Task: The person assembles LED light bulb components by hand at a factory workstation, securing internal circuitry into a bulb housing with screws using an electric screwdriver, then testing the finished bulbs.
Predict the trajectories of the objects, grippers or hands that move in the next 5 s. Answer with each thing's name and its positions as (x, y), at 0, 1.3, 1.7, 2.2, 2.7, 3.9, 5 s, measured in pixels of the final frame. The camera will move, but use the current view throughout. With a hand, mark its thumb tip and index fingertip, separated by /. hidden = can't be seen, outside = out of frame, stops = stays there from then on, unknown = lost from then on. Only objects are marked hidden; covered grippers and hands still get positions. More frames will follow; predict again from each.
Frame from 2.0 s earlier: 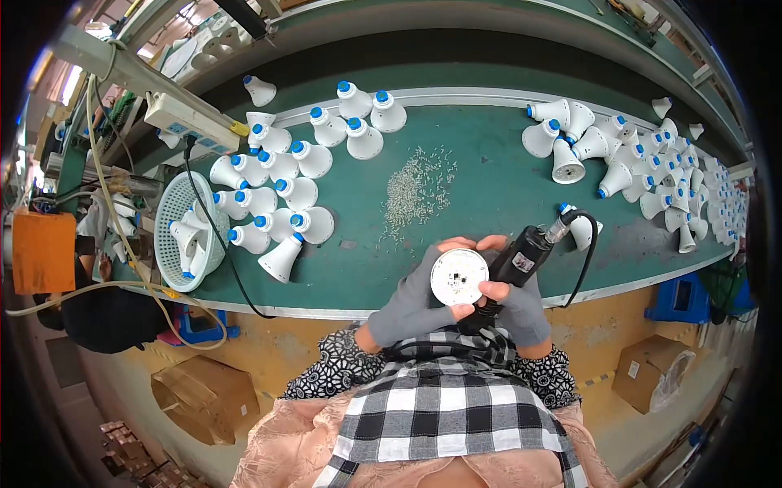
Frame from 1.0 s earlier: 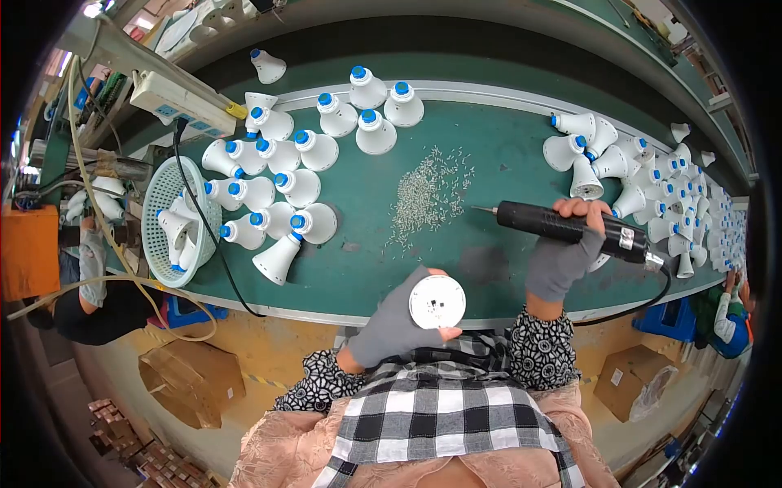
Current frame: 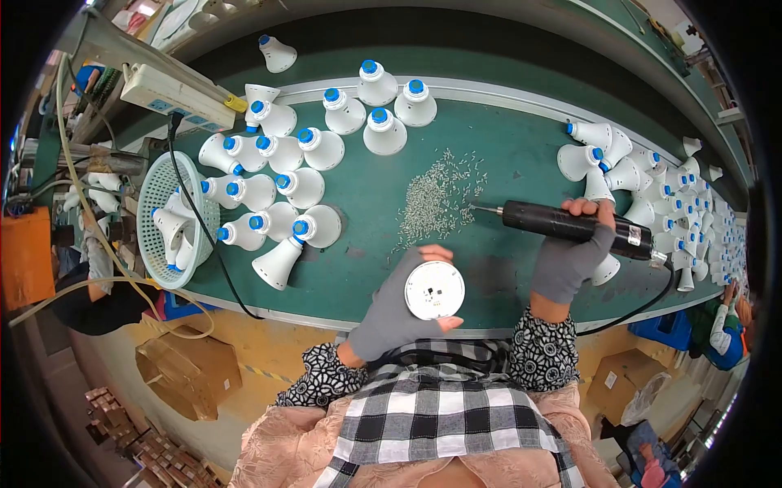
black electric screwdriver: (574, 228) (607, 322) (618, 349) (588, 397) (586, 400) (601, 297) (579, 242)
white LED bulb with blue cap: (434, 290) (461, 345) (449, 325) (457, 332) (460, 336) (417, 285) (433, 290)
left hand: (458, 324)/(451, 267) (469, 365)/(487, 317) (474, 355)/(462, 300) (480, 356)/(464, 301) (481, 357)/(469, 305) (384, 280)/(434, 259) (453, 325)/(446, 263)
right hand: (606, 206)/(598, 205) (650, 317)/(650, 293) (666, 355)/(670, 329) (620, 414)/(638, 385) (613, 420)/(636, 390) (633, 286)/(632, 271) (614, 225)/(605, 217)

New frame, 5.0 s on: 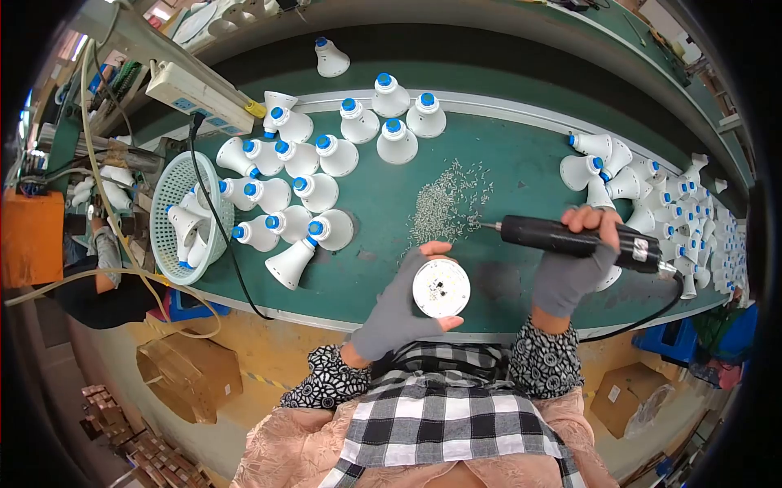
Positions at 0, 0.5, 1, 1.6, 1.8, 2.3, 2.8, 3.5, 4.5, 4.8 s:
black electric screwdriver: (578, 242) (602, 300) (603, 312) (609, 324) (613, 334) (613, 363) (599, 374) (595, 383) (554, 205) (550, 203)
white LED bulb with blue cap: (441, 288) (471, 327) (470, 340) (469, 340) (468, 343) (460, 328) (467, 342) (467, 347) (418, 280) (421, 280)
left hand: (459, 322)/(454, 263) (482, 365)/(489, 300) (481, 374)/(490, 311) (475, 364)/(491, 312) (473, 369)/(490, 318) (475, 368)/(474, 307) (482, 373)/(484, 319) (479, 378)/(482, 324) (426, 293)/(435, 274) (429, 298)/(434, 273)
right hand: (610, 224)/(602, 217) (651, 285)/(644, 276) (653, 298)/(646, 288) (657, 316)/(654, 297) (648, 339)/(652, 304) (658, 372)/(666, 338) (636, 385)/(650, 351) (601, 397)/(625, 360) (559, 179)/(564, 172) (555, 174)/(560, 167)

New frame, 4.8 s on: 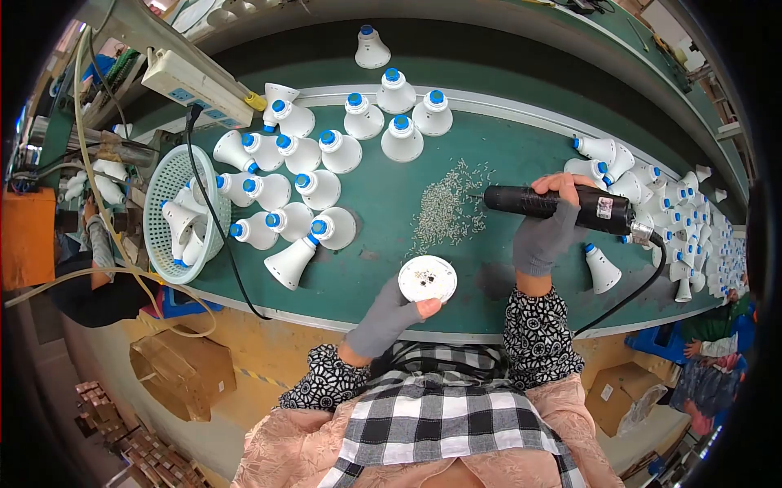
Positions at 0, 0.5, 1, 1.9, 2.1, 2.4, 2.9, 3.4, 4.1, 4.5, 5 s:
black electric screwdriver: (560, 207) (595, 253) (607, 290) (592, 334) (591, 333) (593, 335) (615, 356) (607, 385) (609, 389) (616, 399) (558, 358)
white LED bulb with blue cap: (428, 282) (462, 276) (436, 262) (432, 279) (433, 279) (437, 281) (456, 314) (468, 323) (471, 333) (475, 341) (449, 302)
left hand: (437, 301)/(439, 274) (477, 305)/(474, 251) (449, 293)/(461, 251) (375, 261)/(461, 252) (375, 263)/(463, 250) (380, 271)/(465, 253) (479, 356)/(476, 292) (488, 359)/(490, 304) (487, 367)/(494, 314) (490, 378)/(497, 326) (434, 337)/(449, 273)
right hand: (566, 180)/(570, 172) (635, 233)/(625, 233) (654, 280)/(648, 270) (625, 342)/(636, 315) (625, 344)/(640, 316) (625, 346)/(639, 319) (665, 368)/(667, 337) (646, 403)/(656, 361) (629, 410)/(645, 362) (604, 412)/(625, 372) (559, 346)/(560, 330)

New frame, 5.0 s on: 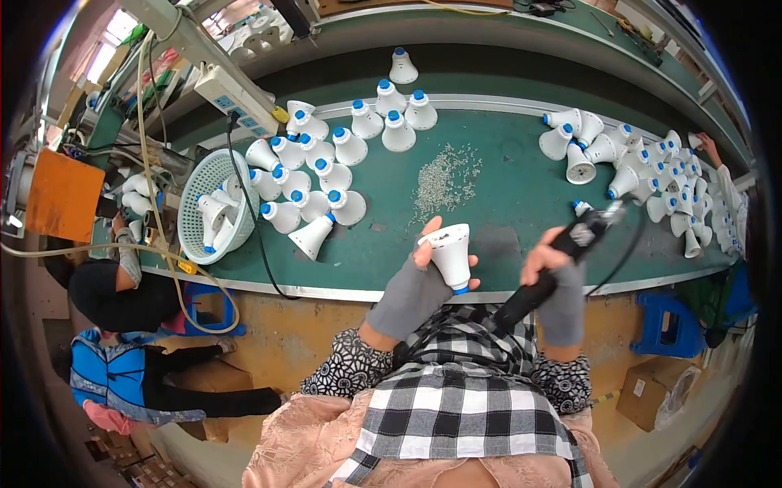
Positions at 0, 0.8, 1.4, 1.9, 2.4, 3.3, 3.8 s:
black electric screwdriver: (552, 268) (524, 301) (532, 286) (531, 258) (533, 251) (548, 247) (548, 251)
white LED bulb with blue cap: (450, 255) (488, 291) (496, 278) (500, 250) (499, 244) (523, 80) (523, 80)
white LED bulb with blue cap: (402, 67) (402, 67) (402, 67) (402, 67) (402, 67) (443, 57) (473, 51)
left hand: (425, 241)/(441, 217) (491, 324)/(477, 260) (500, 304)/(506, 270) (501, 271)/(500, 235) (503, 267)/(492, 224) (486, 70)/(485, 44) (477, 51)/(470, 37)
right hand: (547, 252)/(546, 243) (523, 280)/(513, 264) (530, 268)/(523, 257) (527, 237)/(522, 229) (531, 229)/(521, 223) (552, 241)/(533, 230) (555, 239)/(537, 229)

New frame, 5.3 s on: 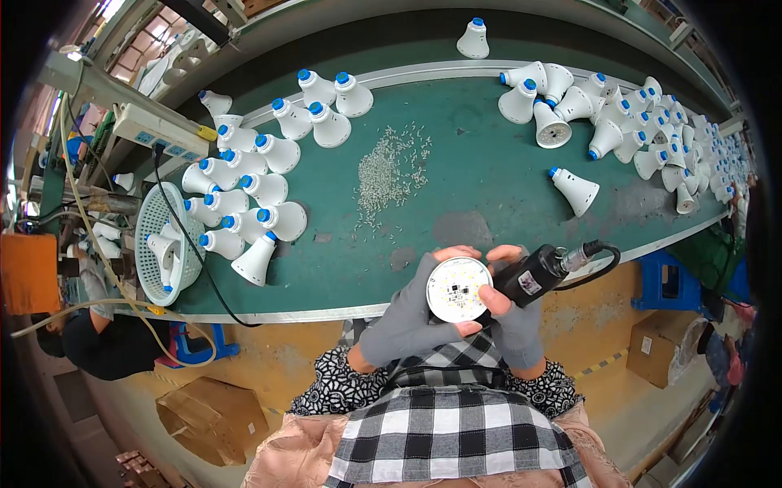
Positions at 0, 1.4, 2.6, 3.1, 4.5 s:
black electric screwdriver: (519, 283) (486, 197) (531, 228) (541, 234) (531, 275)
white LED bulb with blue cap: (459, 289) (383, 289) (416, 302) (427, 308) (423, 291)
left hand: (479, 330)/(470, 252) (414, 317)/(393, 261) (436, 320)/(422, 266) (440, 328)/(438, 277) (448, 309)/(425, 261)
right hand: (480, 289)/(493, 252) (517, 160)/(506, 162) (585, 189)/(568, 179) (588, 216)/(576, 187) (570, 270)/(571, 238)

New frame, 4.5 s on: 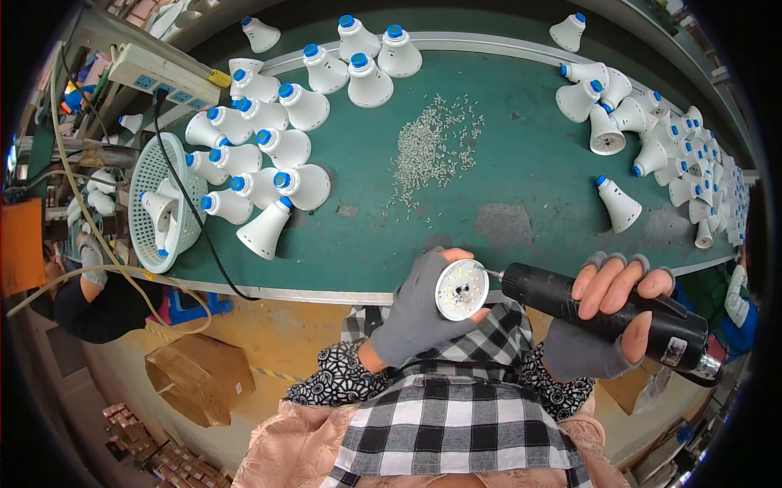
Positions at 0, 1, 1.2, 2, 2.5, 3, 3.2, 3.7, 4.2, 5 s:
black electric screwdriver: (605, 315) (601, 238) (559, 219) (601, 259) (602, 267) (607, 271) (611, 276) (633, 276) (623, 317) (617, 328)
white LED bulb with blue cap: (462, 290) (400, 271) (397, 272) (457, 304) (463, 308) (466, 309) (466, 314) (458, 308) (463, 302) (457, 300)
left hand: (484, 313)/(468, 258) (355, 289)/(429, 244) (401, 297)/(426, 258) (476, 344)/(473, 273) (480, 344)/(479, 272) (476, 334)/(481, 276) (472, 337)/(484, 282) (469, 360)/(470, 269) (485, 338)/(479, 275) (483, 336)/(470, 269)
right hand: (645, 321)/(648, 285) (653, 221)/(646, 202) (585, 189)/(581, 178) (661, 241)/(648, 225) (663, 248)/(650, 229) (666, 254)/(654, 232) (667, 264)/(653, 235) (690, 269)/(680, 239) (681, 321)/(677, 288) (664, 338)/(662, 305)

